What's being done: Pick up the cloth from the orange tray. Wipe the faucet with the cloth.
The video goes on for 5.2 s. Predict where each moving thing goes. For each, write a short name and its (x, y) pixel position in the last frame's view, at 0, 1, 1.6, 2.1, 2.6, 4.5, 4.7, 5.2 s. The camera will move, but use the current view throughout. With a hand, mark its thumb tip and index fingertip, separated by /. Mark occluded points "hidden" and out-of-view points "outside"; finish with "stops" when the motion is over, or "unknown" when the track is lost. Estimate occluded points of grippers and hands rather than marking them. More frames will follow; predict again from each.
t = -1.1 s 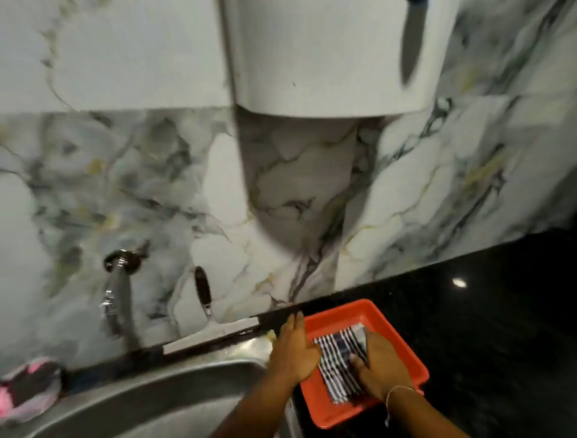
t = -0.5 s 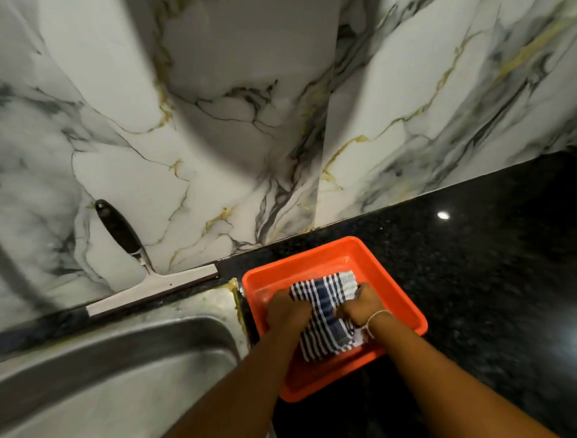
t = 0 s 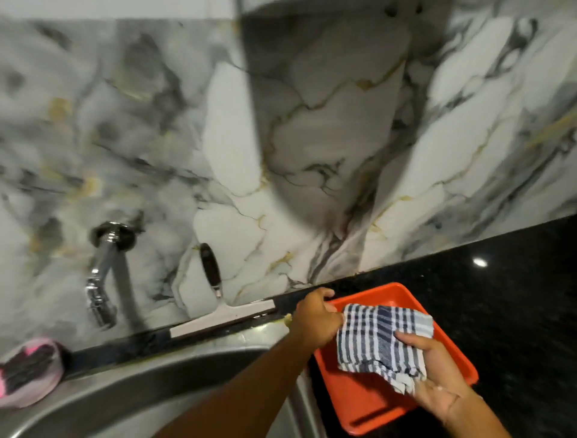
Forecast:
blue and white striped cloth: (383, 342) (112, 247) (66, 242) (87, 243) (60, 271) (71, 265) (101, 258) (71, 256)
left hand: (342, 315)/(334, 293) (42, 178)/(62, 137) (43, 177)/(61, 136) (44, 177)/(59, 136) (43, 177)/(58, 135) (44, 180)/(64, 136) stops
right hand: (388, 337)/(367, 331) (114, 237)/(82, 240) (66, 259)/(70, 251) (65, 294)/(90, 282) (36, 296)/(50, 282) (6, 295)/(66, 261) (38, 309)/(51, 295) (46, 298)/(75, 293)

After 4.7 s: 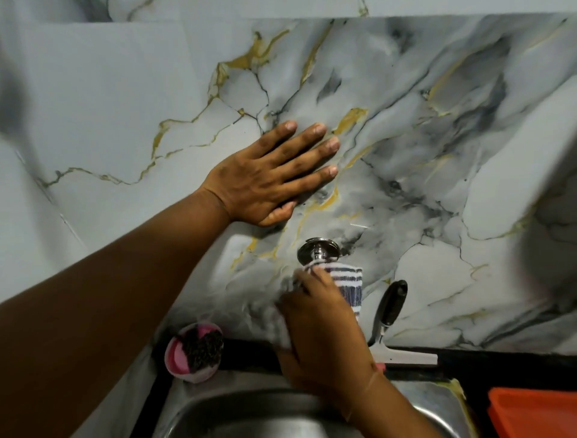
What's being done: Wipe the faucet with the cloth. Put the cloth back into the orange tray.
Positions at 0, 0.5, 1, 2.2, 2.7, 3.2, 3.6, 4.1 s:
blue and white striped cloth: (335, 286) (308, 277) (295, 282) (309, 296) (321, 281) (314, 432) outside outside
left hand: (300, 190)/(335, 150) (302, 188)/(336, 151) (301, 190)/(335, 151) (300, 189)/(334, 149) (301, 188)/(332, 148) (314, 215)/(331, 166) outside outside
right hand: (281, 330)/(281, 312) (292, 321)/(304, 317) (281, 305)/(298, 302) (282, 315)/(303, 286) (283, 340)/(298, 337) outside outside outside

